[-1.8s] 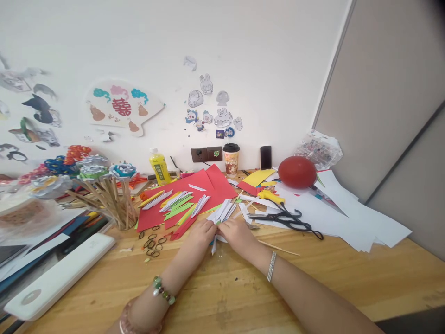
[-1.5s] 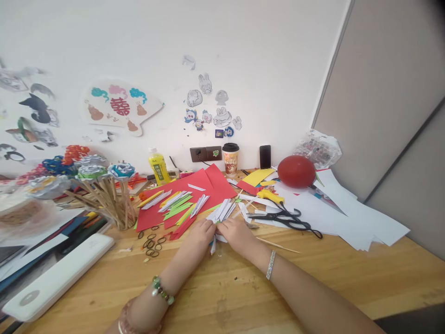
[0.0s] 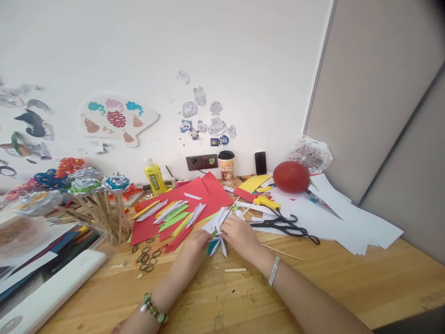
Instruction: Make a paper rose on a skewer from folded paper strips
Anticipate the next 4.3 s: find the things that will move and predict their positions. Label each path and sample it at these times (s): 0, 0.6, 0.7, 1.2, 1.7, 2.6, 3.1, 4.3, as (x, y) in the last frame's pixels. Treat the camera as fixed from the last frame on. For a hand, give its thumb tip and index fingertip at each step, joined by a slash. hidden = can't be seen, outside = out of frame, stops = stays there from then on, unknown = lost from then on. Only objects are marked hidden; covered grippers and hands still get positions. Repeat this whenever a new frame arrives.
right hand: (220, 235)/(222, 235) (215, 237)/(218, 241) (216, 236)/(219, 241) (217, 237)/(217, 241) (217, 238)/(218, 240) (217, 238)/(219, 243) (217, 235)/(218, 239) (225, 223)/(224, 220)

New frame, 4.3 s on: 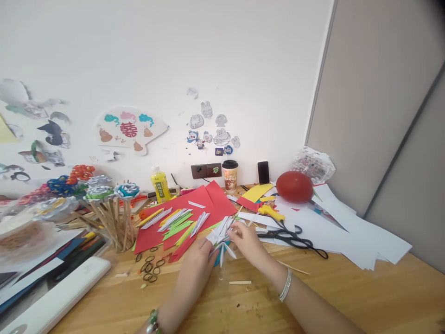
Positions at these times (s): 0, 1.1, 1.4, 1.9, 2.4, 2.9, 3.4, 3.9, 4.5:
folded paper flower (white, blue and green): (222, 247) (222, 255) (221, 254) (219, 256) (216, 250) (215, 250) (215, 251) (223, 265) (223, 269)
left hand: (217, 249)/(214, 257) (218, 254)/(219, 244) (216, 252)/(220, 248) (218, 245)/(223, 246) (216, 244)/(219, 240) (215, 243)/(215, 241) (216, 245)/(212, 246) (224, 253)/(217, 254) (223, 260)/(215, 259)
right hand: (229, 233)/(228, 230) (225, 241)/(220, 238) (225, 242)/(219, 237) (222, 246)/(217, 240) (221, 244)/(216, 239) (223, 240)/(219, 238) (221, 241)/(218, 242) (222, 256)/(225, 251) (222, 257)/(226, 255)

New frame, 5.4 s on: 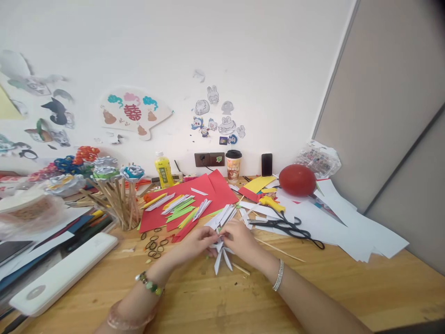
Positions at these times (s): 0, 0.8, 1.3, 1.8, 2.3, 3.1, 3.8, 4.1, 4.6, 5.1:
folded paper flower (white, blue and green): (222, 249) (218, 248) (217, 244) stops
short wooden stick: (241, 269) (241, 269) (241, 269) (241, 269) (235, 255) (226, 233) hidden hidden hidden hidden
left hand: (222, 238)/(218, 242) (222, 234)/(214, 238) (220, 230)/(213, 235) (217, 228)/(212, 233) (217, 242)/(215, 243) (222, 236)/(219, 240) (211, 240)/(222, 235) (212, 238)/(220, 240) stops
right hand: (224, 237)/(219, 239) (221, 240)/(213, 238) (221, 236)/(214, 234) (226, 237)/(221, 235) (243, 252)/(241, 258) (221, 236)/(219, 237) (221, 235)/(219, 236) (221, 232)/(220, 237) (222, 231)/(222, 237) (218, 234)/(222, 235)

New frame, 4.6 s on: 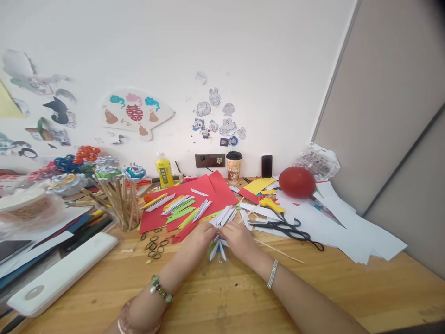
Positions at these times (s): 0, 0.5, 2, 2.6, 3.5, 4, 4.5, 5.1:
left hand: (213, 238)/(222, 238) (213, 237)/(219, 239) (222, 236)/(222, 239) stops
right hand: (222, 232)/(222, 238) (219, 235)/(222, 236) (235, 220)/(235, 223) (224, 232)/(225, 233) stops

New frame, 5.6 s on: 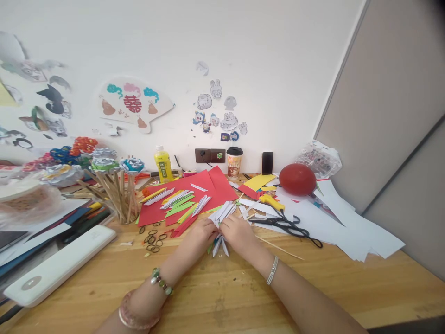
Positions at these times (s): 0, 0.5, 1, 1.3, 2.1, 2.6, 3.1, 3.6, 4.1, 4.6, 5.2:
folded paper flower (white, blue and green): (220, 239) (220, 240) (220, 239) (221, 237) (220, 235) (218, 234) (222, 234) (223, 217) (224, 233) (219, 229) (220, 224)
left hand: (221, 231)/(221, 237) (221, 231)/(222, 238) (221, 231)/(222, 237) (218, 231)/(218, 237) (217, 231)/(221, 232) (216, 231)/(219, 231) (219, 236)/(221, 232) (219, 228)/(221, 217) (216, 222)/(216, 220) (219, 225)/(221, 217) (219, 225)/(222, 221)
right hand: (222, 227)/(223, 232) (222, 228)/(223, 233) (221, 227)/(223, 231) (224, 223)/(226, 226) (222, 229)/(222, 231) (222, 229)/(222, 231) (230, 226)/(228, 227) (233, 209)/(233, 205) (222, 227)/(221, 215) (221, 223)/(218, 217) (225, 220)/(222, 215)

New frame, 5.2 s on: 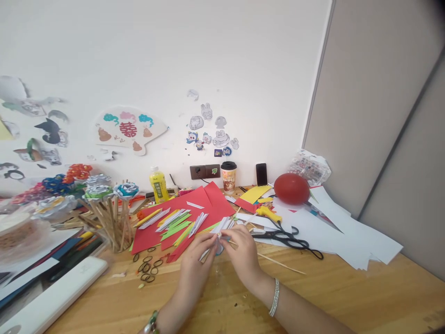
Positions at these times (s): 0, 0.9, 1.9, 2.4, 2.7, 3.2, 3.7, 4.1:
folded paper flower (white, blue and green): (218, 243) (219, 266) (218, 265) (216, 267) stops
left hand: (216, 245)/(219, 240) (223, 260)/(216, 259) (217, 260)/(212, 265) (220, 249)/(214, 257) (219, 248)/(214, 257) (219, 250)/(213, 260) stops
right hand: (222, 239)/(219, 233) (217, 260)/(222, 255) (222, 257)/(224, 259) (217, 260)/(217, 260) (217, 257)/(214, 260) (218, 261)/(210, 263) stops

